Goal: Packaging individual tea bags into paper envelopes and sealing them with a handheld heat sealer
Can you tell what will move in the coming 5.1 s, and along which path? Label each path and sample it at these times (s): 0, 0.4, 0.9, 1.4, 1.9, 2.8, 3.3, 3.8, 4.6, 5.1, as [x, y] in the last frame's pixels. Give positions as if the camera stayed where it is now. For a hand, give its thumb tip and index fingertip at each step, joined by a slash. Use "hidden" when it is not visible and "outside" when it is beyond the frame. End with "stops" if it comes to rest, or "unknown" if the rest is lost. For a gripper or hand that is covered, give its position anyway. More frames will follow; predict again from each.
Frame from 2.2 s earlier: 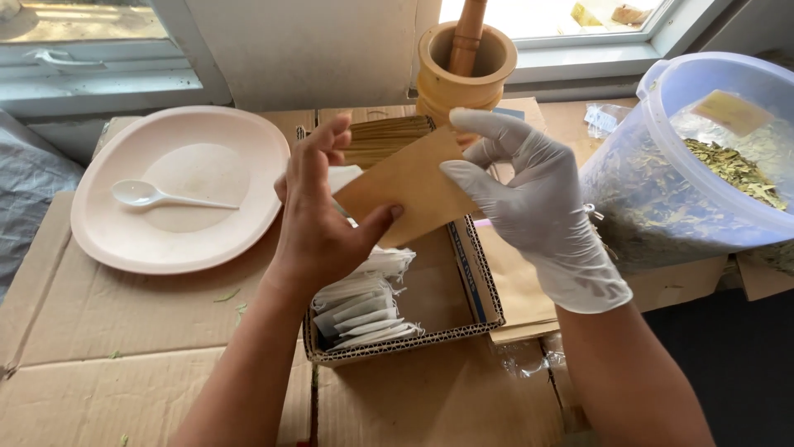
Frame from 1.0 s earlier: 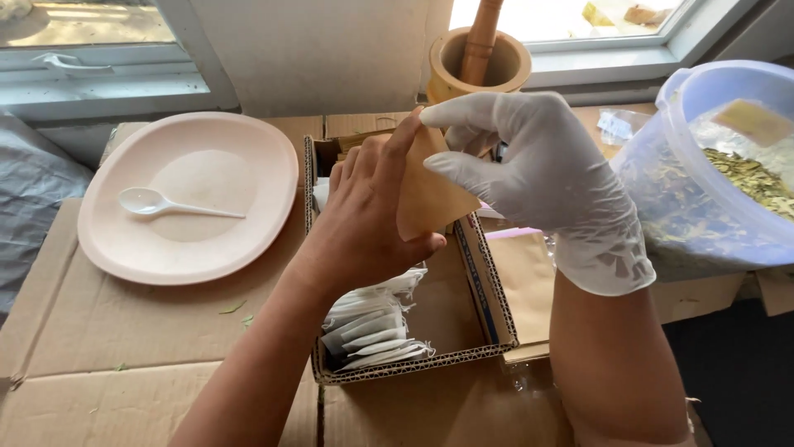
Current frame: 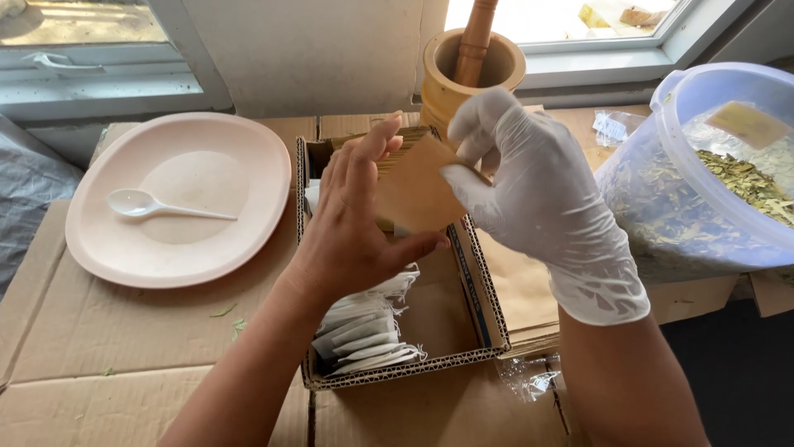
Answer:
brown paper envelope: [418, 189] [415, 191] [428, 212] [418, 199] [411, 204] [412, 190] [411, 192] [413, 180] [409, 185] [392, 123]
left hand: [447, 238]/[396, 128] [432, 227]/[396, 141] [417, 194]/[405, 140] [406, 191]/[378, 165] [410, 198]/[386, 145] [401, 186]/[394, 167] [415, 213]/[398, 190] [430, 248]/[399, 131] [403, 197]/[393, 193] [392, 176]/[310, 124]
right hand: [455, 168]/[459, 139] [432, 166]/[422, 117] [427, 175]/[419, 123] [437, 172]/[423, 130] [427, 167]/[431, 143] [432, 157]/[429, 151] [441, 156]/[432, 150] [453, 176]/[443, 183] [435, 158]/[439, 94] [464, 151]/[440, 112]

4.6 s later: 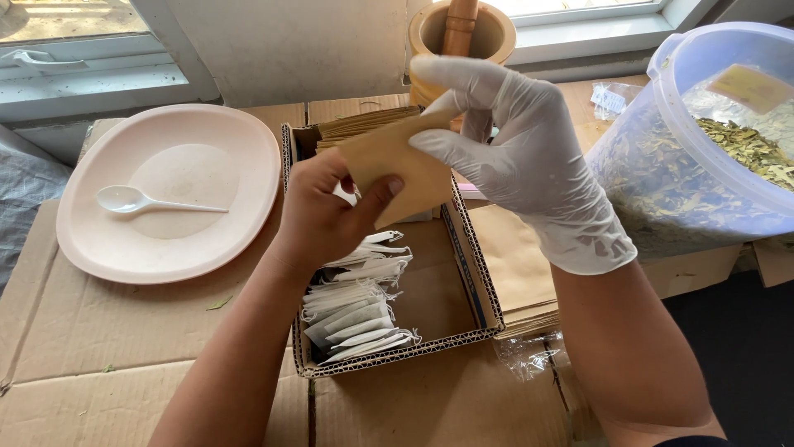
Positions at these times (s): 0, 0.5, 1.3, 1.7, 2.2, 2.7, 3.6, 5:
brown paper envelope: [397, 168] [376, 104] [399, 155] [389, 175] [386, 162] [391, 171] [393, 181] [393, 181]
left hand: [393, 181]/[382, 177] [380, 159]/[292, 109] [428, 214]/[372, 110] [404, 202]/[385, 111] [407, 207]/[402, 118] [403, 200]/[407, 134] [403, 212]/[398, 146] [406, 221]/[382, 145]
right hand: [421, 138]/[421, 69] [451, 129]/[425, 89] [425, 120]/[440, 35] [387, 143]/[406, 69] [418, 156]/[407, 104] [413, 158]/[411, 113] [413, 162]/[410, 110] [414, 150]/[403, 126]

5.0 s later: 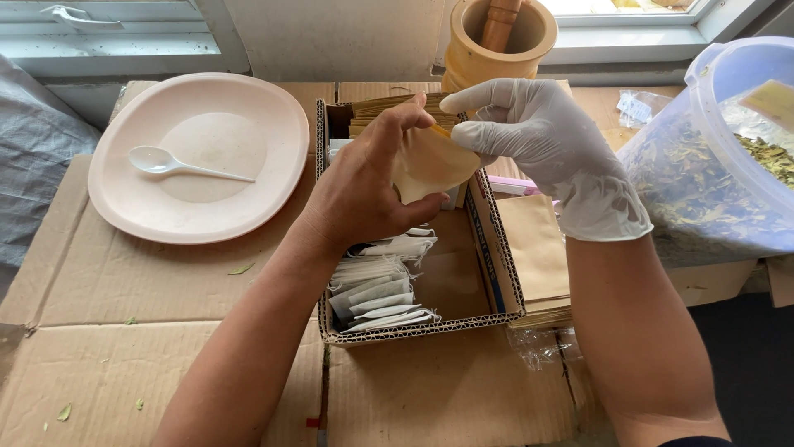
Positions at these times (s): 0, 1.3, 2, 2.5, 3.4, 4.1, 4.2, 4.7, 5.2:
brown paper envelope: [432, 161] [434, 163] [433, 162] [427, 165] [423, 142] [422, 142] [421, 147] [415, 135] [421, 134]
left hand: [440, 202]/[426, 123] [438, 202]/[427, 126] [440, 202]/[432, 126] [437, 201]/[432, 124] [442, 195]/[405, 85] [436, 188]/[399, 84] [435, 190]/[405, 87] [432, 190]/[393, 87] [431, 185]/[400, 94]
right hand: [457, 132]/[446, 108] [462, 116]/[454, 76] [458, 158]/[432, 87] [439, 162]/[423, 85] [448, 139]/[460, 34] [446, 142]/[436, 120] [442, 142]/[436, 135] [439, 131]/[440, 113] [431, 142]/[446, 119]

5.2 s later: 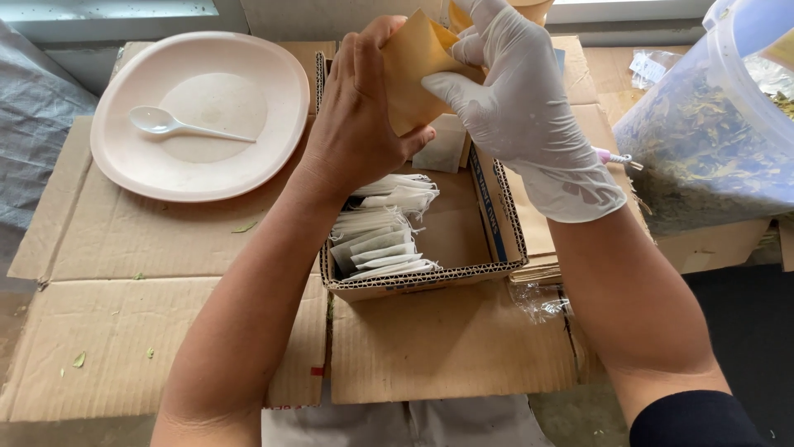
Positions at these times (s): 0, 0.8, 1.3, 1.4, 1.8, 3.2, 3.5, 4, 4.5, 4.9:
brown paper envelope: [419, 75] [423, 81] [428, 75] [424, 74] [423, 76] [427, 77] [429, 79] [425, 85] [428, 93] [425, 93]
left hand: [431, 135]/[397, 30] [422, 143]/[406, 42] [428, 139]/[406, 44] [426, 139]/[405, 42] [428, 141]/[406, 46] [439, 141]/[403, 30] [439, 140]/[392, 21] [446, 144]/[404, 29] [444, 135]/[426, 48] [444, 130]/[426, 49]
right hand: [429, 81]/[445, 53] [416, 92]/outside [418, 96]/outside [417, 87]/outside [419, 87]/outside [442, 109]/outside [456, 107]/outside [444, 118]/outside [443, 117]/outside [444, 103]/outside

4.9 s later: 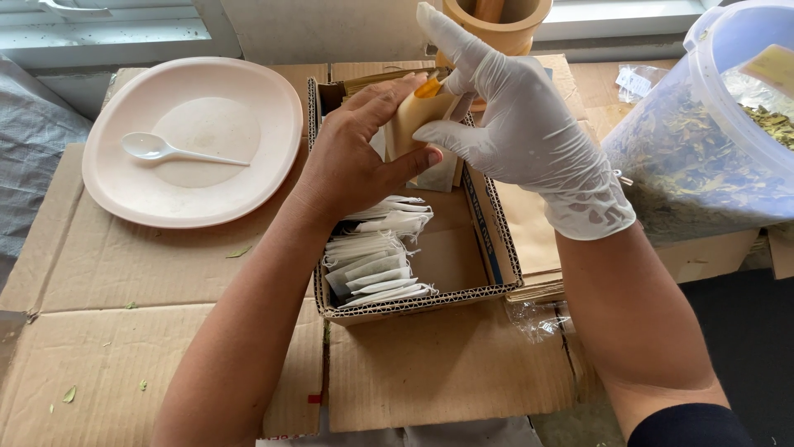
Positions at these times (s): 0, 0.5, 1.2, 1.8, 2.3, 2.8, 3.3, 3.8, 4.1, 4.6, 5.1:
brown paper envelope: [419, 119] [417, 109] [418, 118] [417, 122] [416, 116] [413, 111] [415, 116] [435, 124] [409, 142] stops
left hand: [439, 154]/[419, 76] [439, 163]/[398, 61] [439, 159]/[411, 74] [438, 161]/[426, 103] [438, 161]/[417, 81] [446, 175]/[396, 61] [436, 167]/[400, 62] [446, 191]/[406, 64] [443, 190]/[405, 87] [447, 181]/[392, 61] [439, 181]/[402, 71]
right hand: [438, 129]/[426, 15] [436, 131]/[428, 8] [431, 122]/[427, 19] [423, 120]/[414, 67] [427, 121]/[420, 58] [447, 133]/[420, 25] [436, 147]/[411, 28] [454, 143]/[418, 37] [443, 162]/[384, 72] [436, 142]/[406, 44] [451, 106]/[437, 61]

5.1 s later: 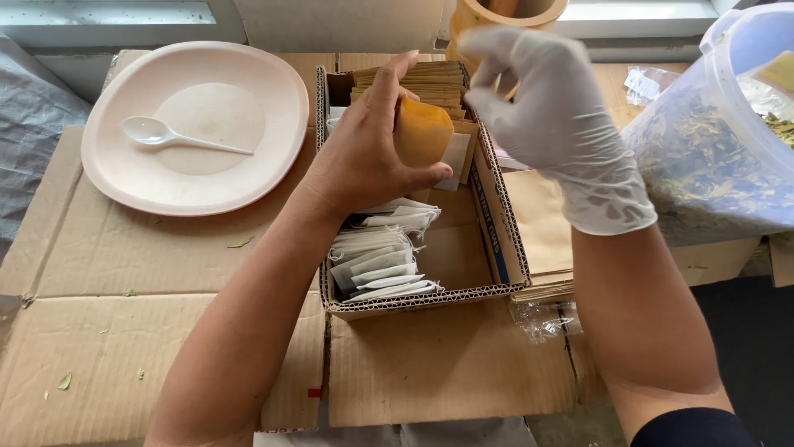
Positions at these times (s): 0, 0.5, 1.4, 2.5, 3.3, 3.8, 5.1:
white tea bag: [452, 164] [457, 157] [469, 57] [441, 101] [443, 108] [459, 100] [455, 110]
left hand: [449, 175]/[416, 61] [451, 181]/[414, 112] [455, 180]/[389, 38] [451, 186]/[417, 63] [447, 168]/[413, 52] [410, 106]/[411, 106] [415, 117]/[415, 120]
right hand: [466, 99]/[453, 52] [459, 127]/[465, 122] [491, 58]/[503, 82] [430, 152]/outside [437, 144]/[440, 24] [460, 122]/[447, 14] [447, 139]/[427, 37]

